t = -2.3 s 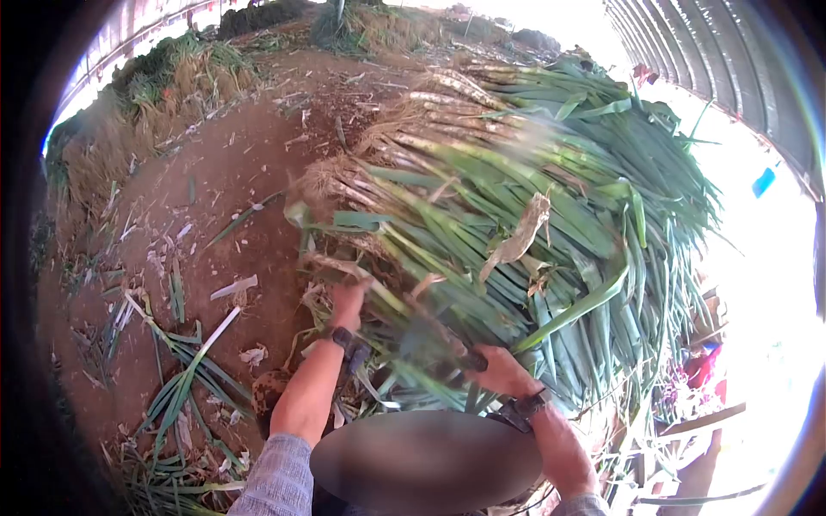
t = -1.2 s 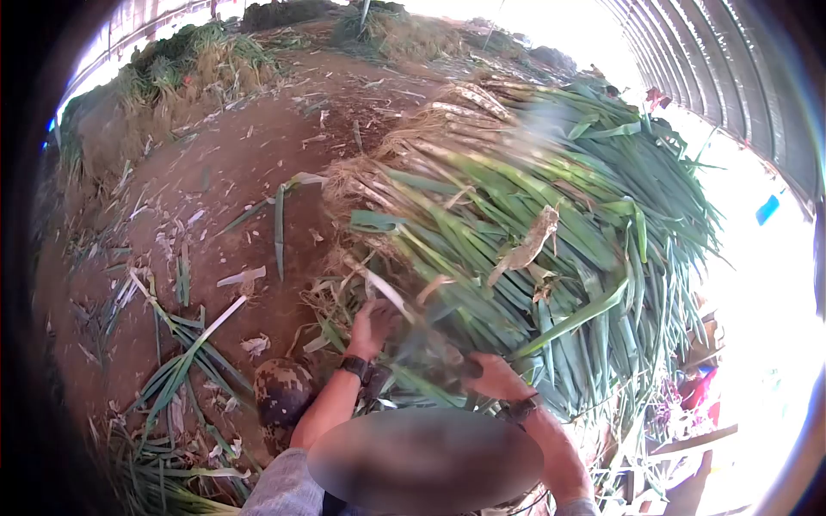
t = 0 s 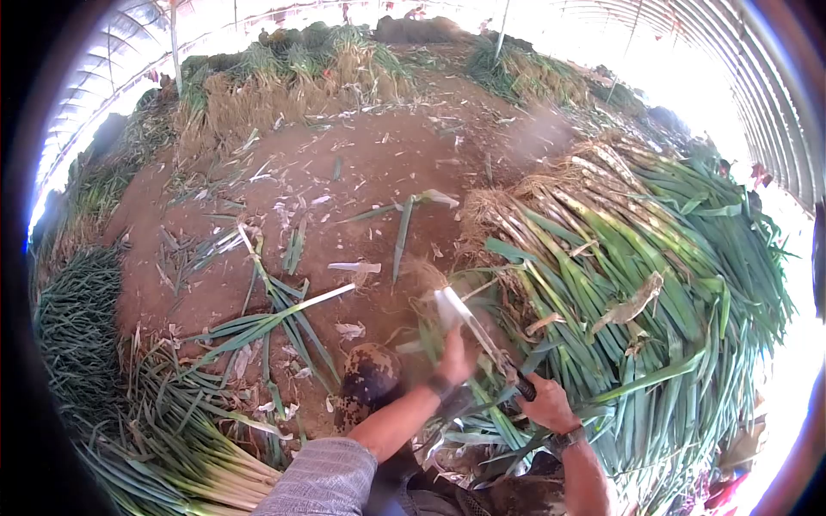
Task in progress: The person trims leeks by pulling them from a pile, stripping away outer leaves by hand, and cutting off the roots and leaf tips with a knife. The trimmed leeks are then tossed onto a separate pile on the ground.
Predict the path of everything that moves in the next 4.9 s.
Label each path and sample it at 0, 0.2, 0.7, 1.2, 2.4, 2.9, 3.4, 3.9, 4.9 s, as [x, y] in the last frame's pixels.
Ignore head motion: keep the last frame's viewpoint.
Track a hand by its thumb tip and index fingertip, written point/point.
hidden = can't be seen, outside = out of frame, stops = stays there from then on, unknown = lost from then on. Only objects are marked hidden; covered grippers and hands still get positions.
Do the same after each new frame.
black-handled knife: [507, 370] [514, 379] [504, 378] [519, 385] [537, 382] [533, 382] [523, 411] [526, 416] [505, 387]
slender white-stemmed leek: [480, 355] [479, 365] [463, 364] [440, 311] [264, 339] stops
small thin leek: hidden hidden hidden [477, 298] [468, 293] [339, 194] hidden hidden hidden
long leek with bushy roots: hidden hidden hidden hidden hidden hidden [471, 381] [471, 396] [460, 311]
left hand: [455, 311]/[476, 312] [447, 307]/[471, 315] [457, 304]/[467, 327] [437, 250]/[440, 261] [469, 299]/[454, 285] [340, 171]/[332, 176] [461, 363]/[463, 365] [464, 380]/[463, 381] [458, 291]/[460, 301]
right hand: [518, 395]/[523, 378] [521, 400]/[527, 381] [519, 392]/[523, 375] [530, 409]/[531, 392] [541, 404]/[548, 391] [538, 402]/[546, 388] [531, 426]/[535, 420] [529, 424]/[536, 422] [514, 406]/[520, 393]

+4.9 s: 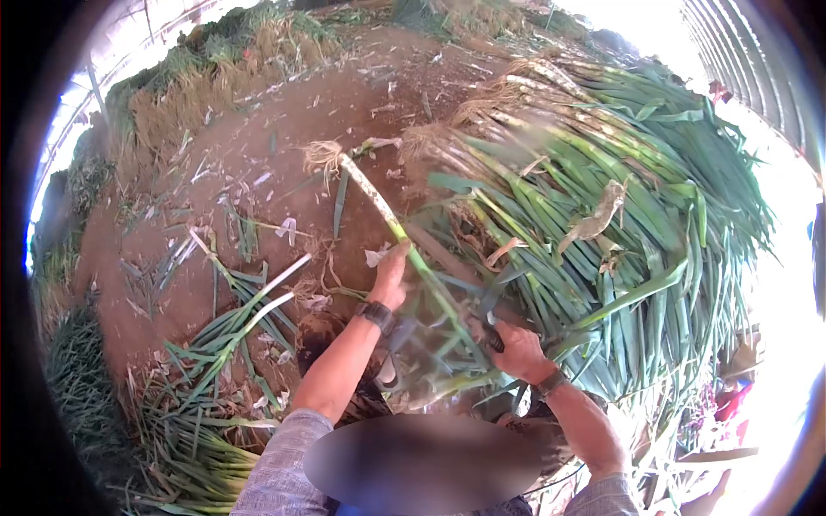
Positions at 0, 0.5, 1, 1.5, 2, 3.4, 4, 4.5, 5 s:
black-handled knife: [478, 326] [497, 322] [509, 314] [504, 315] [505, 300] [499, 307] [516, 263] [498, 287] [500, 269]
long leek with bushy roots: [413, 255] [437, 238] [453, 241] [457, 248] [468, 245] [446, 226] [478, 220] [457, 222] [465, 228]
left hand: [406, 235]/[412, 245] [430, 212]/[437, 222] [446, 212]/[448, 218] [453, 224]/[459, 229] [460, 223]/[468, 235] [444, 194]/[444, 201] [473, 212]/[477, 210] [451, 199]/[458, 196] [461, 206]/[475, 214]
right hand: [492, 345]/[495, 329] [507, 342]/[511, 322] [520, 336]/[523, 315] [512, 331]/[516, 315] [511, 319]/[519, 305] [509, 331]/[513, 312] [512, 293]/[519, 280] [507, 314]/[514, 296] [506, 298]/[514, 276]

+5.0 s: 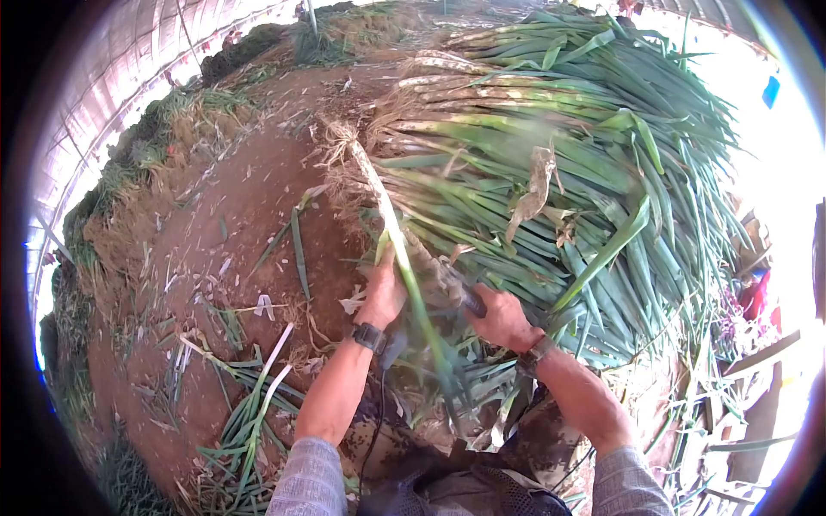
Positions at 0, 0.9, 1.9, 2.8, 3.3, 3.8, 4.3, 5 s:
black-handled knife: [453, 284] [452, 282] [456, 289] [445, 300] [486, 284] [484, 291] [518, 285] [517, 282]
long leek with bushy roots: [403, 258] [397, 270] [404, 301] [405, 314] [277, 283] [210, 401] [252, 400] [252, 400]
thin leek with curved stem: hidden hidden hidden hidden hidden [366, 244] [422, 232] [141, 271]
left hand: [389, 239]/[408, 239] [379, 240]/[395, 242] [391, 268]/[406, 282] [368, 274]/[390, 298] [172, 247]/[204, 251] [201, 319]/[199, 327] [416, 218]/[418, 237] [149, 254]/[159, 252]
right hand: [469, 310]/[470, 285] [468, 310]/[468, 282] [471, 313]/[479, 295] [466, 320]/[468, 298] [495, 302]/[506, 287] [511, 298]/[516, 283] [534, 304]/[538, 289] [532, 309]/[533, 294]

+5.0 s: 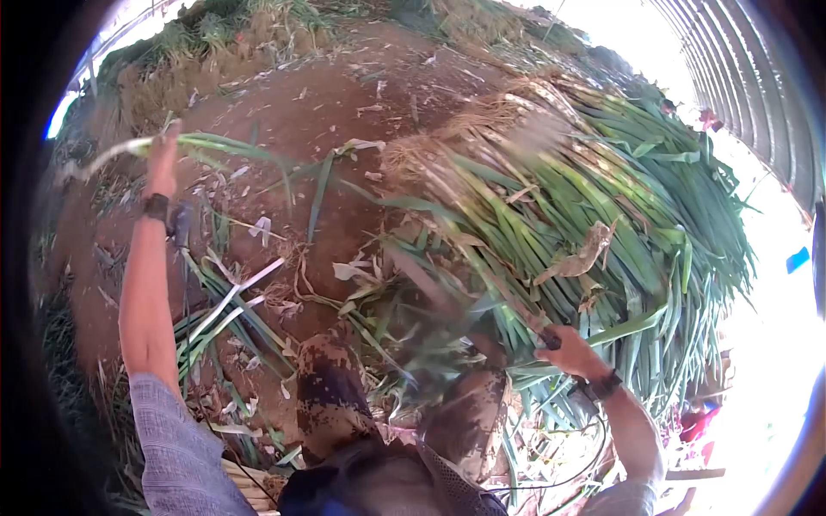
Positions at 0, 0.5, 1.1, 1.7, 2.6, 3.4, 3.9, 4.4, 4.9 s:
black-handled knife: [533, 324] [532, 283] [546, 311] [533, 324] [571, 322] [517, 334] [461, 274] [529, 335] [544, 358]
bunch of untrimmed leeks: [484, 258] [484, 258] [484, 258] [472, 273] [483, 248] [482, 274] stops
thick leek with broad leaves: hidden hidden hidden hidden hidden [464, 291] [459, 289] [471, 297] [482, 300]
left hand: [191, 125]/[200, 129] [446, 240]/[444, 239] [422, 224]/[443, 233] [432, 258]/[434, 258] [493, 228]/[491, 220] [427, 277]/[430, 285] [455, 299]/[460, 306] [461, 294]/[465, 293] [478, 291]/[483, 289]
right hand: [537, 353]/[541, 340] [541, 311]/[547, 304] [545, 335]/[554, 321] [536, 345]/[542, 332] [566, 361]/[570, 349] [532, 350]/[538, 338] [468, 288]/[477, 277] [541, 353]/[549, 341] [548, 383]/[558, 368]

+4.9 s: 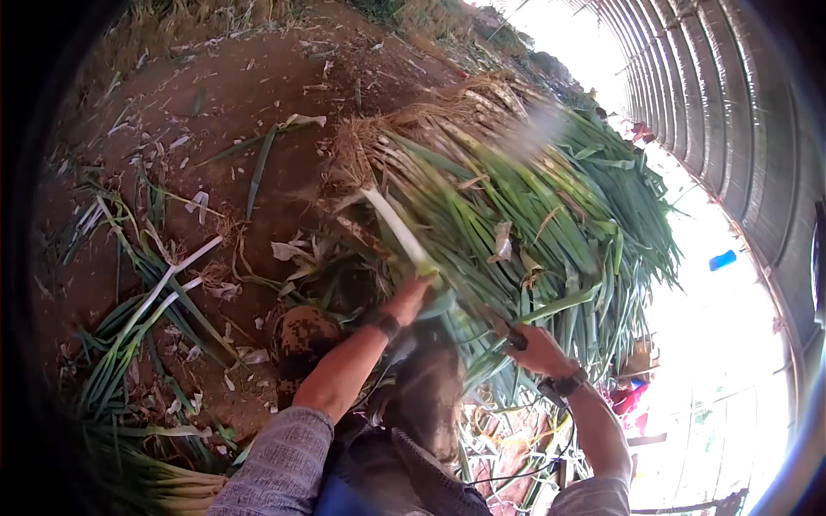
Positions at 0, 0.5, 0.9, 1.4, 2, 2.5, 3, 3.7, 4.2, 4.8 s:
black-handled knife: [501, 326] [511, 378] [496, 398] [503, 393] [469, 345] [501, 379] [486, 363] [427, 279] [476, 329] [478, 348]
thick leek with broad leaves: [435, 277] [448, 320] [436, 333] [436, 332] [424, 322] [431, 332] [433, 333] [434, 322] [426, 340] [436, 385]
left hand: [432, 268]/[435, 267] [447, 311]/[452, 321] [426, 303]/[435, 319] [441, 343]/[437, 341] [421, 315]/[419, 318] [425, 303]/[423, 297] [409, 297]/[406, 297] [417, 301]/[416, 302] [381, 256]/[401, 264] [432, 338]/[435, 334]
right hand: [507, 349]/[514, 336] [518, 402]/[526, 387] [509, 416]/[515, 406] [515, 417]/[517, 406] [482, 359]/[485, 350] [517, 395]/[521, 387] [500, 376]/[502, 369] [441, 291]/[443, 280] [486, 347]/[489, 333] [486, 367]/[491, 355]

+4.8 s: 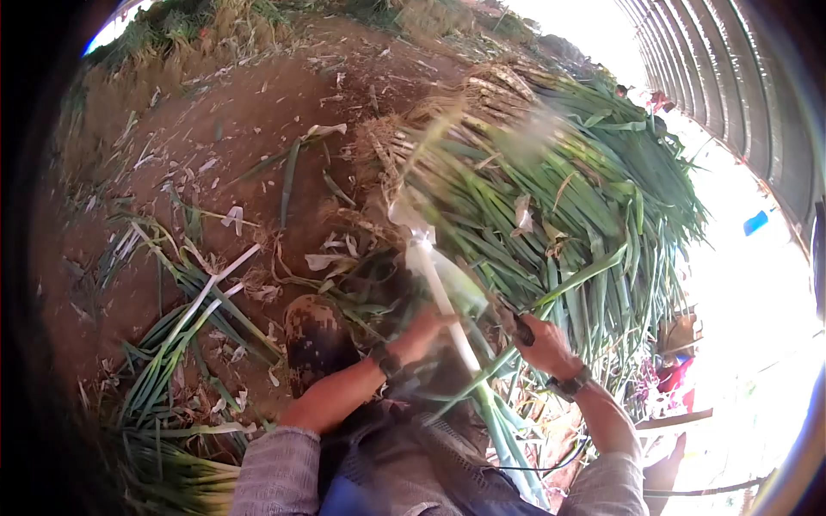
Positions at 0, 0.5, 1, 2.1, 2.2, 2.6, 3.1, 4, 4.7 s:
black-handled knife: [507, 317] [483, 312] [469, 306] [445, 268] [460, 258] [478, 283] [467, 278] [411, 237] [511, 285]
thick leek with broad leaves: [471, 361] [463, 360] [457, 355] [360, 311] [307, 280] [187, 226] [174, 238] stops
leek with pale stem and brown roots: hidden hidden hidden hidden hidden [428, 262] [431, 259] [414, 253] [430, 242]
left hand: [460, 309]/[463, 307] [444, 303]/[452, 304] [428, 302]/[439, 304] [279, 229]/[295, 235] [213, 205]/[230, 207] [209, 151]/[215, 155] [417, 265]/[420, 267] [412, 255]/[413, 253] [425, 230]/[420, 233]
right hand: [516, 335]/[520, 323] [493, 326]/[497, 314] [479, 317]/[485, 307] [463, 279]/[464, 269] [474, 276]/[476, 266] [488, 308]/[491, 295] [484, 286]/[485, 277] [427, 243]/[428, 238] [521, 299]/[523, 288]

